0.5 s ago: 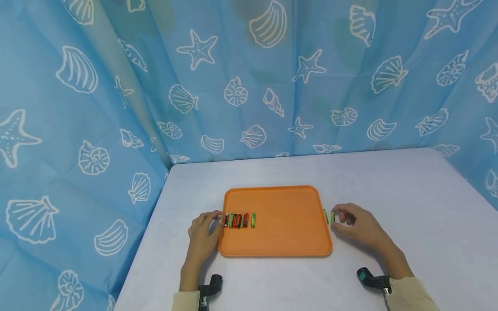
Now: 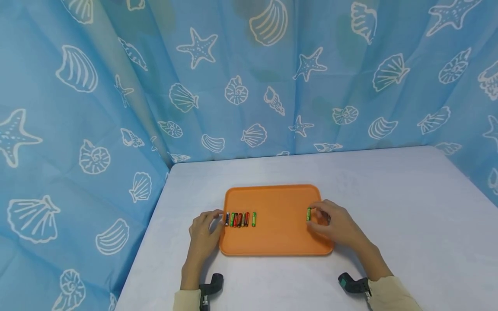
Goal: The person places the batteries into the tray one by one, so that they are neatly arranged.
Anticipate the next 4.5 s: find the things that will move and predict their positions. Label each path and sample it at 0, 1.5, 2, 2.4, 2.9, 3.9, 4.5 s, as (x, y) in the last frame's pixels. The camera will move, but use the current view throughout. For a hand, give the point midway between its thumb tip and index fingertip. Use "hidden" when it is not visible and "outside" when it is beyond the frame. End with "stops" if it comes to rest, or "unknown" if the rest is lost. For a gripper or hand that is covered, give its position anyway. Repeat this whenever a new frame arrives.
green battery: (309, 214) (260, 217) stops
right hand: (309, 215) (263, 219) (261, 219) (268, 216) (301, 210) (326, 212) (330, 212)

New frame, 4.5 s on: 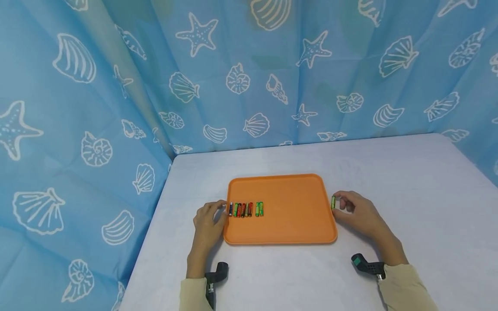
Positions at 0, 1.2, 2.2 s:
green battery: (333, 203) (287, 205) (272, 206)
right hand: (333, 203) (289, 206) (275, 206)

